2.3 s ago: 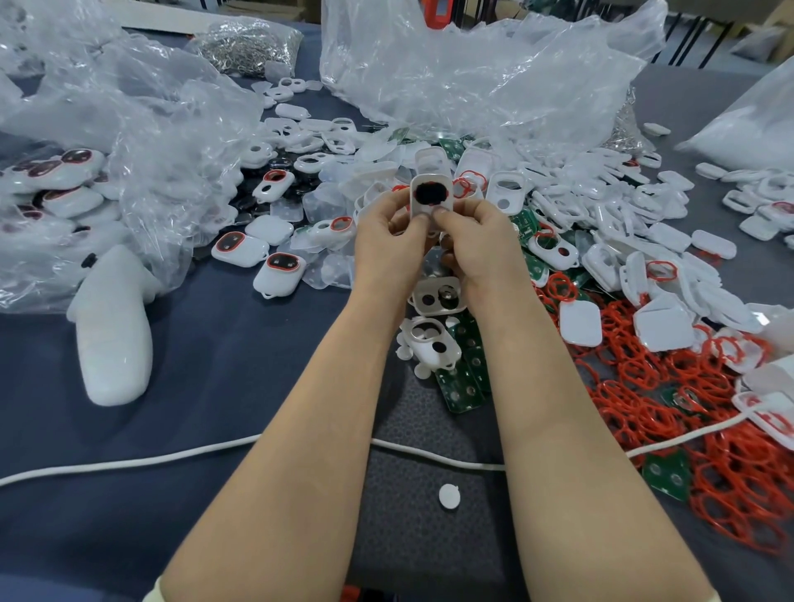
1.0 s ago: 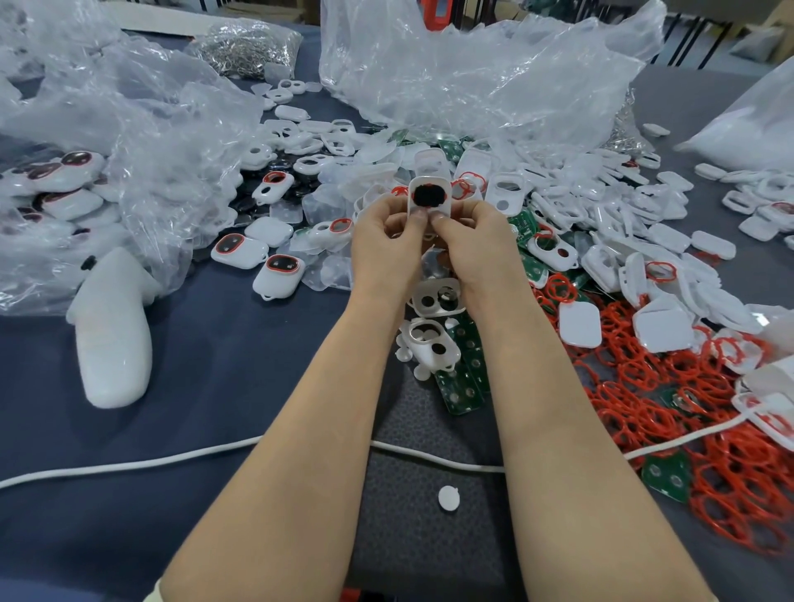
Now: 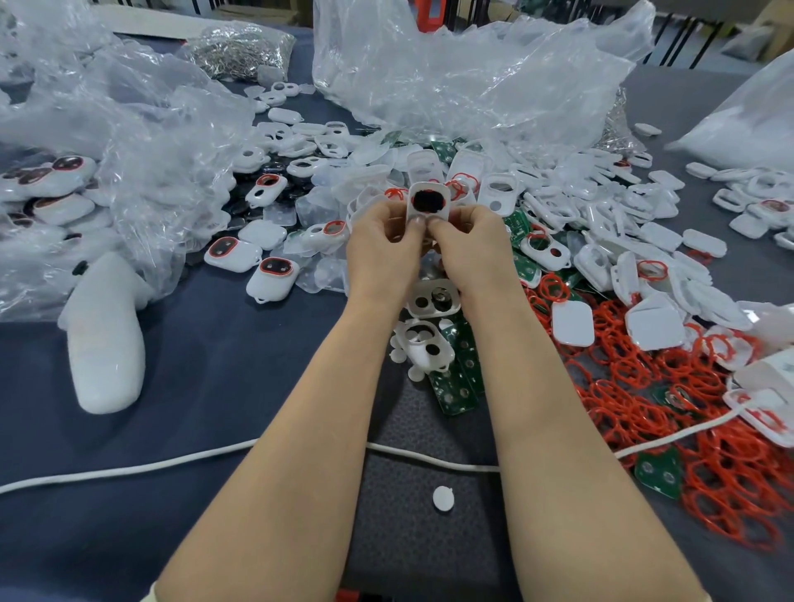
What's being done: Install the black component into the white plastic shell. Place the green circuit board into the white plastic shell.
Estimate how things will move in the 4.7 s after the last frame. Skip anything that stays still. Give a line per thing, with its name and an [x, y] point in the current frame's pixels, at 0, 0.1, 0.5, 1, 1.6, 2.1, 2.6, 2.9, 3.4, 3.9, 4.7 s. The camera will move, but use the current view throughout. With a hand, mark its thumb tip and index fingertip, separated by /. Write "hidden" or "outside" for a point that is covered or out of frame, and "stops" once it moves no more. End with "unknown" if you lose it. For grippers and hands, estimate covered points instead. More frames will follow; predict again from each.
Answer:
white plastic shell with black lens: [428, 205] [424, 203] [391, 199] [388, 202] [408, 211] [417, 216] [432, 229] [437, 232] [439, 231] [437, 232] [431, 238]
translucent plastic insert: hidden hidden hidden [424, 234] [456, 205] [441, 214] [440, 225] [440, 230] [439, 229] [437, 230] [431, 238]
left hand: [418, 217]/[425, 215] [413, 219]/[422, 215] [385, 210]/[385, 203] [389, 210]/[385, 207] [404, 217]/[409, 210] [403, 214]/[416, 215] [412, 224]/[428, 224] [417, 230]/[434, 225] [417, 227]/[435, 222] [429, 233]/[430, 221] [426, 227]/[424, 226]
right hand: [427, 213]/[432, 214] [424, 213]/[429, 215] [481, 232]/[471, 226] [429, 231]/[432, 229] [458, 210]/[457, 204] [461, 210]/[467, 202] [452, 203]/[449, 201] [449, 204]/[443, 204] [448, 205]/[454, 198] [451, 199]/[446, 209] [524, 224]/[534, 212]

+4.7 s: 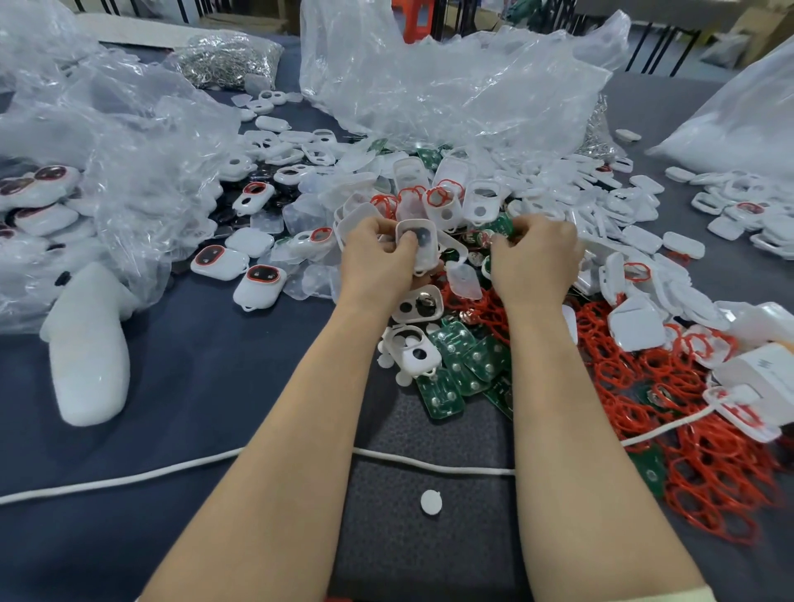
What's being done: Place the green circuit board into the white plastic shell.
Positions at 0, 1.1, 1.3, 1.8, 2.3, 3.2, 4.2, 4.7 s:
white plastic shell with black lens: [417, 245] [430, 287] [429, 293] [428, 296] [428, 296] [431, 296] [416, 235] [409, 237]
translucent plastic insert: [417, 245] [430, 287] [429, 293] [428, 294] [428, 294] [431, 296] [416, 234] [409, 236]
green circuit board: [500, 227] [495, 196] [489, 196] [422, 209] [413, 209] [472, 216] [462, 228] [454, 225]
left hand: [412, 233]/[410, 232] [433, 270]/[405, 271] [430, 278]/[403, 279] [416, 206]/[423, 212] [409, 207]/[414, 210] [435, 287]/[410, 282] [412, 229]/[400, 222] [408, 240]/[407, 224]
right hand: [509, 229]/[518, 217] [514, 193]/[513, 189] [508, 194]/[507, 191] [437, 213]/[440, 210] [467, 210]/[456, 205] [488, 199]/[481, 188] [425, 216]/[426, 223] [457, 209]/[443, 214]

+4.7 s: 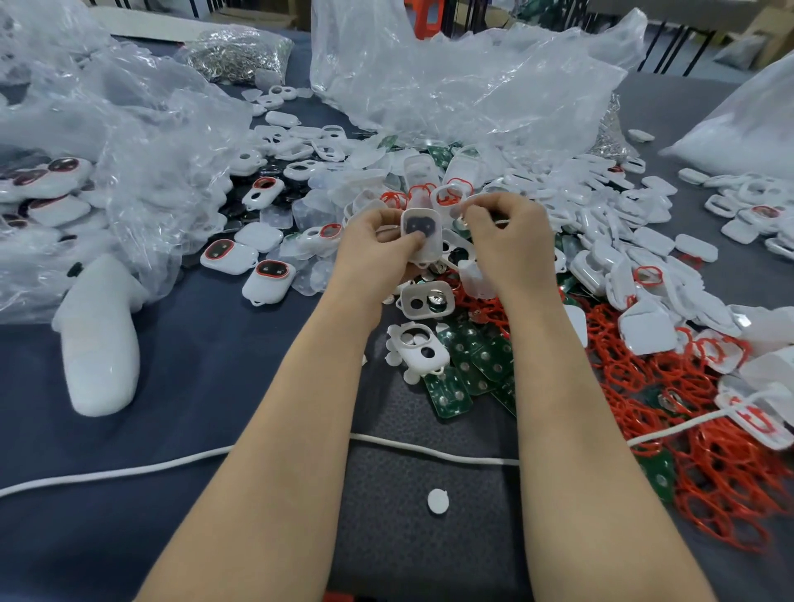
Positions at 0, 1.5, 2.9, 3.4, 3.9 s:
green circuit board: [465, 223] [465, 228] [423, 241] stops
left hand: [419, 237]/[418, 222] [418, 228]/[422, 217] [410, 232]/[428, 231] stops
right hand: [469, 207]/[455, 212] [426, 222]/[434, 219] [429, 224]/[415, 217] [428, 229]/[417, 220] [426, 223]/[431, 210]

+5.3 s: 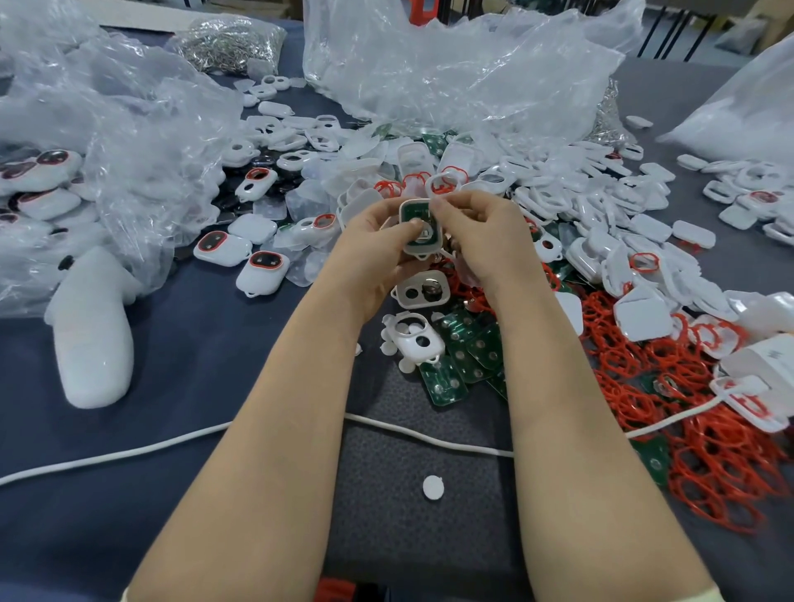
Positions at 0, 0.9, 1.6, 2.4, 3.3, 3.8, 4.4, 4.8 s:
white plastic shell with black lens: [421, 227] [406, 206] [403, 206] [406, 212] [398, 204] [397, 198] [409, 206] [414, 208]
green circuit board: [419, 223] [406, 203] [403, 201] [405, 207] [397, 199] [395, 193] [408, 201] [413, 204]
left hand: [418, 226]/[425, 205] [405, 210]/[410, 188] [398, 210]/[419, 189] [405, 229]/[428, 197] [397, 208]/[403, 185] [395, 199]/[400, 179] [408, 207]/[414, 187] [409, 206]/[417, 189]
right hand: [432, 195]/[430, 205] [431, 190]/[429, 197] [405, 211]/[415, 193] [405, 216]/[409, 200] [401, 213]/[401, 197] [400, 209]/[401, 193] [422, 191]/[416, 190] [418, 196]/[418, 197]

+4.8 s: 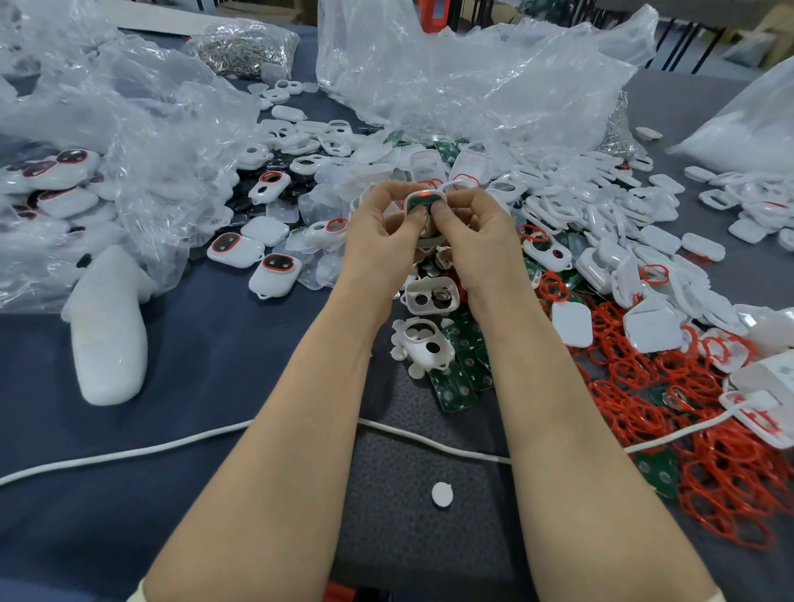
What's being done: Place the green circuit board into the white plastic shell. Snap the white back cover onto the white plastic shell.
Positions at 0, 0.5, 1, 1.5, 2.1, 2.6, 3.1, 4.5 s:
white back cover: [572, 324] [572, 324] [572, 324] [572, 324] [572, 324] [572, 324] [572, 324] [555, 308]
left hand: [422, 213]/[431, 197] [428, 215]/[437, 188] [428, 216]/[435, 189] [430, 221]/[441, 196] [429, 226]/[439, 201] stops
right hand: [431, 204]/[431, 204] [436, 201]/[437, 194] [437, 200]/[430, 193] [436, 203]/[432, 201] [436, 206]/[434, 204] [436, 207]/[433, 203] [434, 207]/[432, 208] [542, 319]/[547, 278]

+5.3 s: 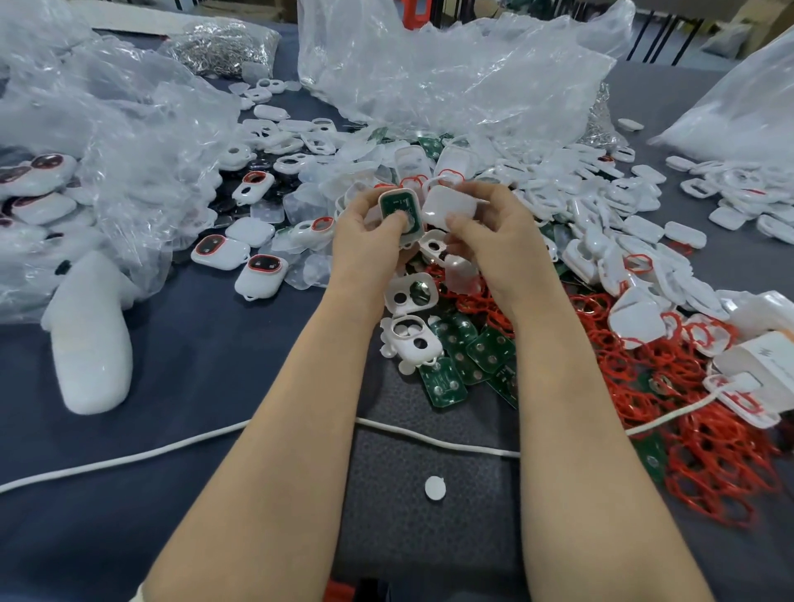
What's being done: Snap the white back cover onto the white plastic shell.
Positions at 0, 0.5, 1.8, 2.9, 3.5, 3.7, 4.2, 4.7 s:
white plastic shell with black lens: [401, 215] [415, 221] [431, 230] [433, 223] [417, 207] [421, 206] [432, 210] [441, 204]
white back cover: [449, 209] [446, 209] [435, 226] [434, 219] [416, 202] [421, 201] [431, 207] [442, 201]
left hand: [401, 218]/[404, 192] [405, 223]/[421, 200] [413, 215]/[432, 202] [423, 206]/[422, 197] [415, 208]/[414, 189] [419, 215]/[419, 187] [424, 214]/[421, 213] [423, 213]/[429, 211]
right hand: [448, 220]/[452, 193] [463, 206]/[461, 193] [441, 204]/[425, 192] [447, 188]/[428, 210] [426, 210]/[416, 200] [427, 210]/[414, 192] [450, 193]/[428, 207] [446, 200]/[437, 205]

